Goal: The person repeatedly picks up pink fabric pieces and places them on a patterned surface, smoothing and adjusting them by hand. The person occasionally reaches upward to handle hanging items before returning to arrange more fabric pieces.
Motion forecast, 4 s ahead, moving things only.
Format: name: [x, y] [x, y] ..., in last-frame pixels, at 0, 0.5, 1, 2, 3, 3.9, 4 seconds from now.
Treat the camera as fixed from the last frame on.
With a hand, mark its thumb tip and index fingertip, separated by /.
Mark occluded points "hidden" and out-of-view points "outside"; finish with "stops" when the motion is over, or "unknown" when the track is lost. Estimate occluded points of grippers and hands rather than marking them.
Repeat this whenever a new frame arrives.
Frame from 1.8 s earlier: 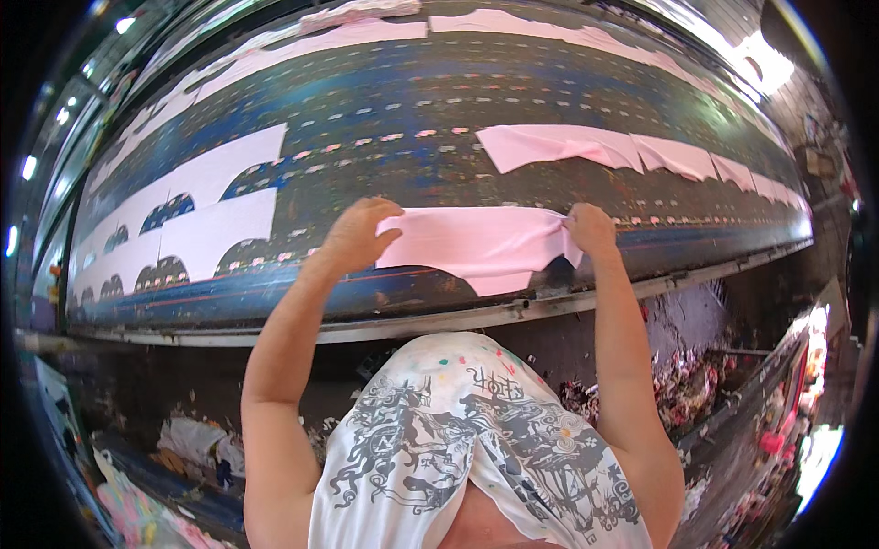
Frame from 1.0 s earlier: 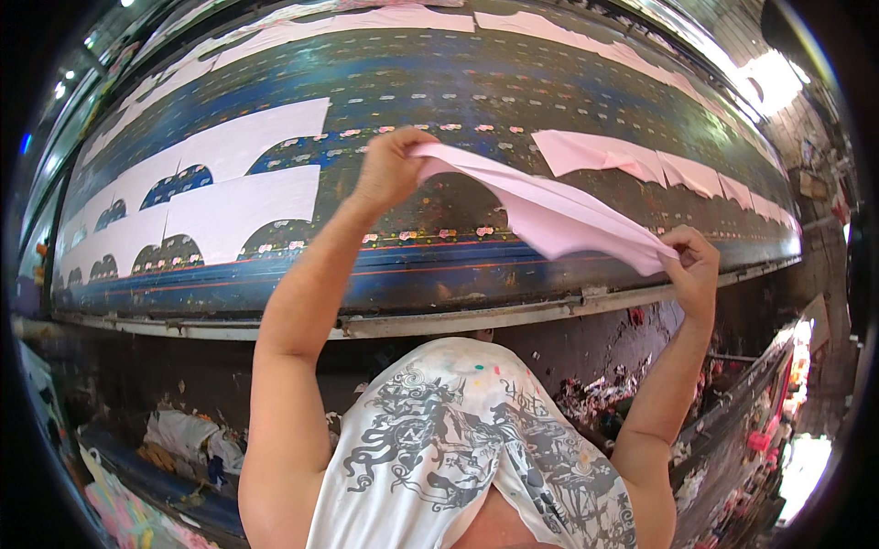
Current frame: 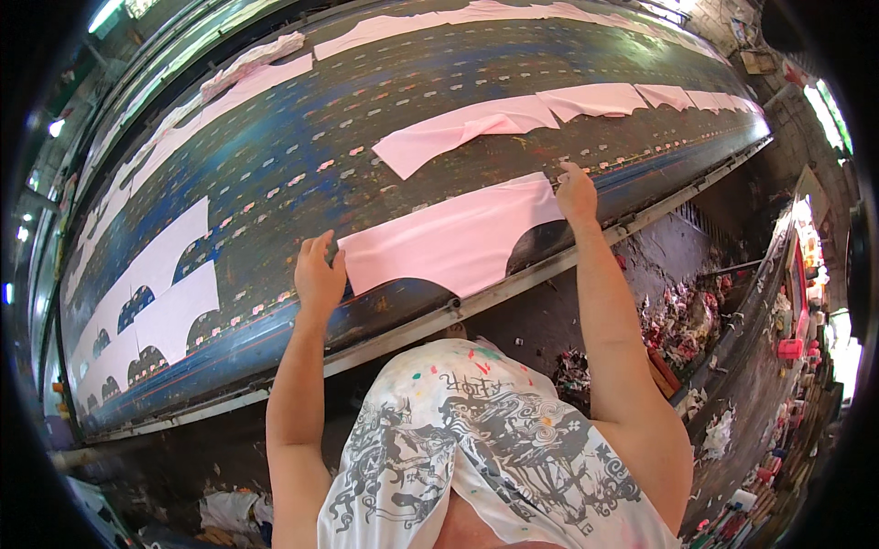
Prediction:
pink fabric piece: [456, 240] [462, 237] [475, 265] [286, 335] [301, 258] [305, 254] [308, 253]
left hand: [336, 250]/[332, 240] [407, 270]/[398, 238] [391, 249]/[398, 232] [207, 335]/[211, 338] [221, 264]/[221, 269] stops
right hand: [562, 177]/[560, 169] [541, 187]/[543, 183] [564, 248]/[563, 248] [420, 272]/[416, 270] [411, 205]/[403, 181] [405, 200]/[396, 173] [405, 200]/[395, 172]

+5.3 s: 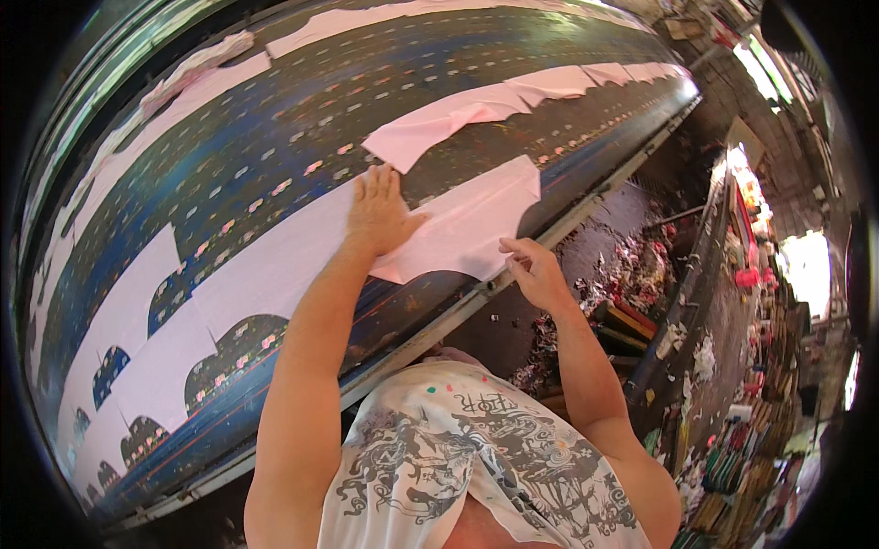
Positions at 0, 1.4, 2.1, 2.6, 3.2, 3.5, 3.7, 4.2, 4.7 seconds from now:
pink fabric piece: [464, 224] [501, 210] [265, 325] [263, 221] [257, 199] [256, 190] [257, 189] [261, 182] [261, 178]
left hand: [424, 213]/[391, 169] [485, 193]/[484, 184] [159, 356]/[154, 347] [182, 253]/[180, 259] [176, 236]/[172, 240] [170, 234]/[169, 239] [171, 232]/[170, 238] [215, 219]/[185, 209] [380, 145]/[343, 116]
right hand: [511, 261]/[502, 239] [500, 248]/[488, 240] [429, 222]/[425, 221] [368, 149]/[356, 141] [358, 136]/[348, 123] [350, 127]/[338, 113] [348, 126]/[336, 113] [342, 126]/[330, 112] [349, 113]/[338, 99]

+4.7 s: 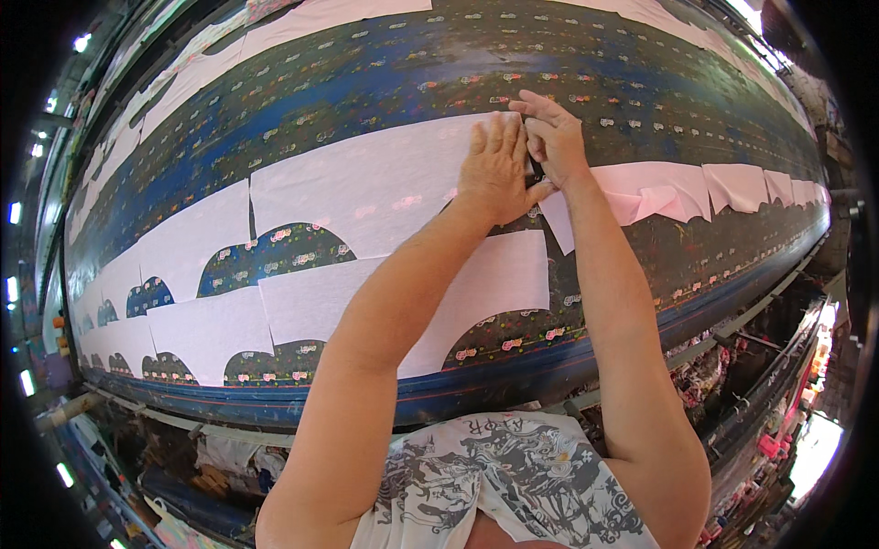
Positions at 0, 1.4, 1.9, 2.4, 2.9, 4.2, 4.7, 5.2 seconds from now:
pink fabric piece: [648, 191] [648, 191] [648, 191] [648, 191] [630, 193] [744, 275] [729, 268] [759, 359]
left hand: [549, 187]/[518, 123] [501, 306]/[498, 253] [541, 287]/[523, 235] [538, 291]/[528, 249] [534, 283]/[526, 242] [713, 261]/[713, 245] [707, 292]/[715, 257] [704, 289]/[708, 283]
right hand: [526, 123]/[517, 96] [609, 318]/[602, 302] [659, 279]/[659, 268] [687, 169]/[687, 164] [690, 199]/[691, 198] [778, 251]/[780, 250] [757, 272]/[759, 272] [792, 397]/[792, 389]

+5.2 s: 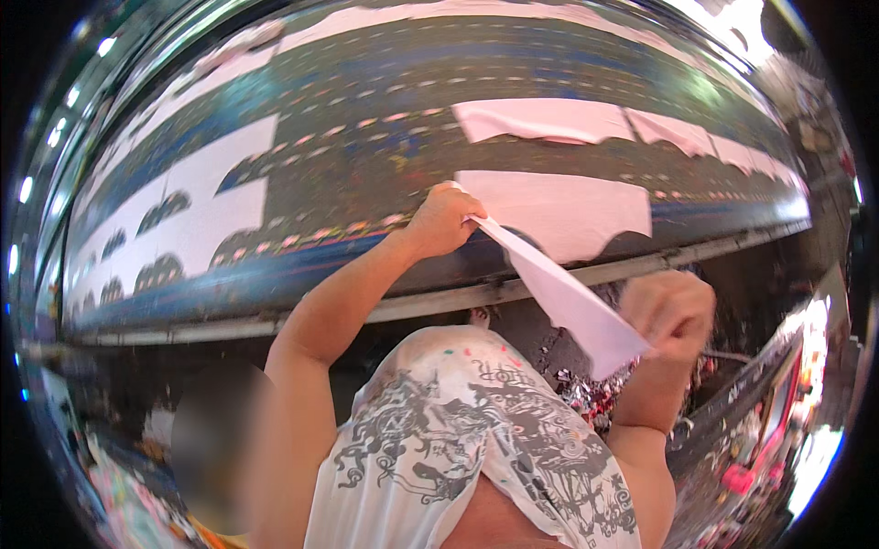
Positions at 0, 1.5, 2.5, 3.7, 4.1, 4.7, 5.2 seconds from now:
pink fabric piece: [570, 302] [365, 195] [355, 187] stops
pink fabric piece: [560, 211] [560, 211] [560, 211] [560, 211] [560, 211] [549, 214] [576, 184]
left hand: [471, 225]/[477, 218] [263, 183]/[263, 186] [462, 207]/[444, 156] [338, 193]/[310, 167] [444, 192]/[430, 153] [630, 247]/[624, 226] [598, 155]/[606, 138]
right hand: [646, 355]/[651, 343] [485, 159]/[478, 138] [477, 154]/[472, 133] [524, 306]/[520, 288] [639, 238]/[642, 235] [637, 206]/[636, 213] [597, 238]/[585, 217]

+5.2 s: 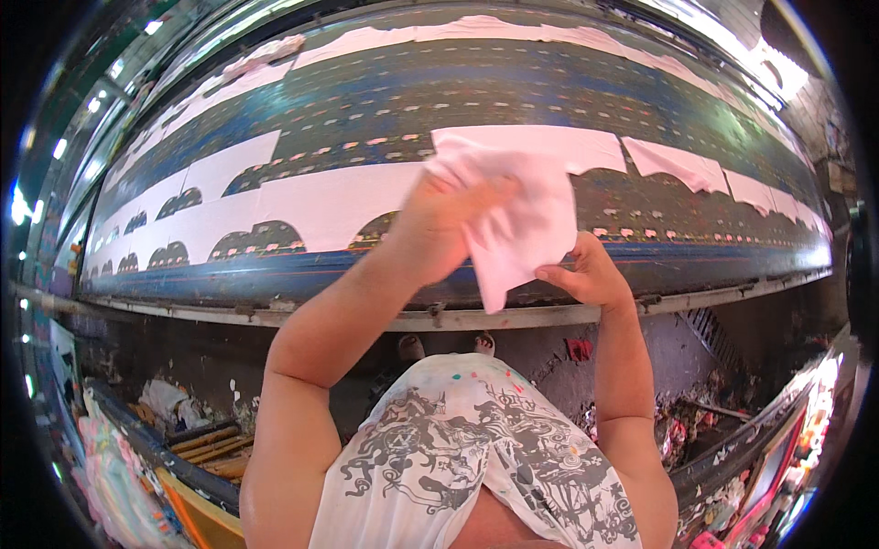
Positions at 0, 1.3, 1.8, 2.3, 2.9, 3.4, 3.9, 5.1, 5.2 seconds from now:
pink fabric piece: [515, 217] [355, 166] [357, 154] [362, 149] [361, 149] [346, 134] stops
left hand: [502, 185]/[521, 166] [277, 158]/[274, 162] [286, 142]/[282, 144] [283, 137]/[281, 140] [291, 138]/[278, 131] [449, 155]/[434, 116] [379, 137]/[354, 114] [387, 230]/[381, 191] [388, 230]/[383, 191]
right hand: [539, 276]/[531, 252] [449, 145]/[444, 132] [458, 133]/[455, 115] [456, 128]/[452, 110] [452, 127]/[450, 113] [452, 117]/[453, 102] [459, 114]/[459, 104] [508, 296]/[501, 282] [511, 297]/[503, 283]

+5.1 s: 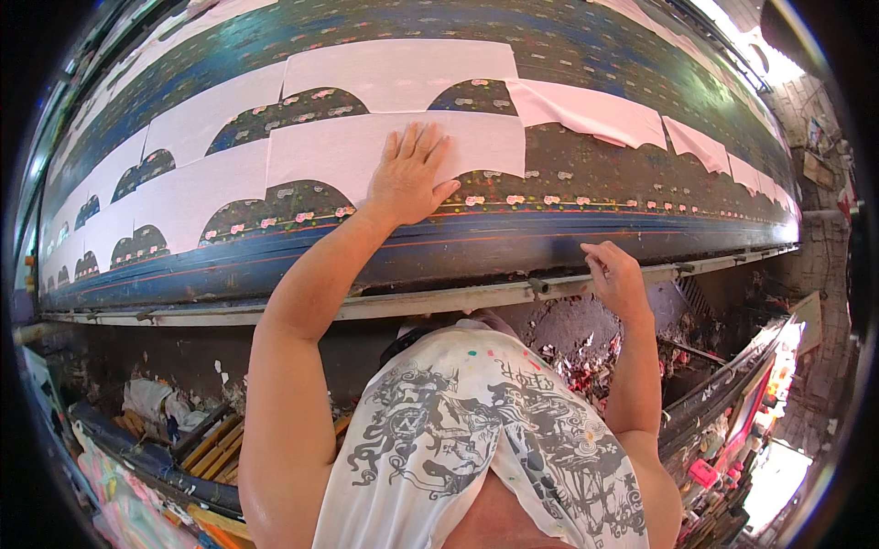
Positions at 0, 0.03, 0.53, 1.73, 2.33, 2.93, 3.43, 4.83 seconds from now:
pink fabric piece: [588, 113] [588, 113] [588, 113] [586, 112] [687, 219] [713, 222] [693, 209] [699, 212]
left hand: [452, 184]/[445, 137] [454, 184]/[447, 138] [479, 183]/[469, 139] [514, 139]/[501, 102] [623, 164]/[631, 158] [669, 194]/[663, 192] [664, 220]/[671, 204] [673, 216]/[677, 195]
right hand: [593, 263]/[587, 249] [595, 264]/[590, 250] [634, 192]/[630, 183] [650, 151]/[648, 150] [739, 256]/[739, 248] [754, 220]/[753, 212] [726, 197]/[723, 197] [729, 196]/[730, 198]

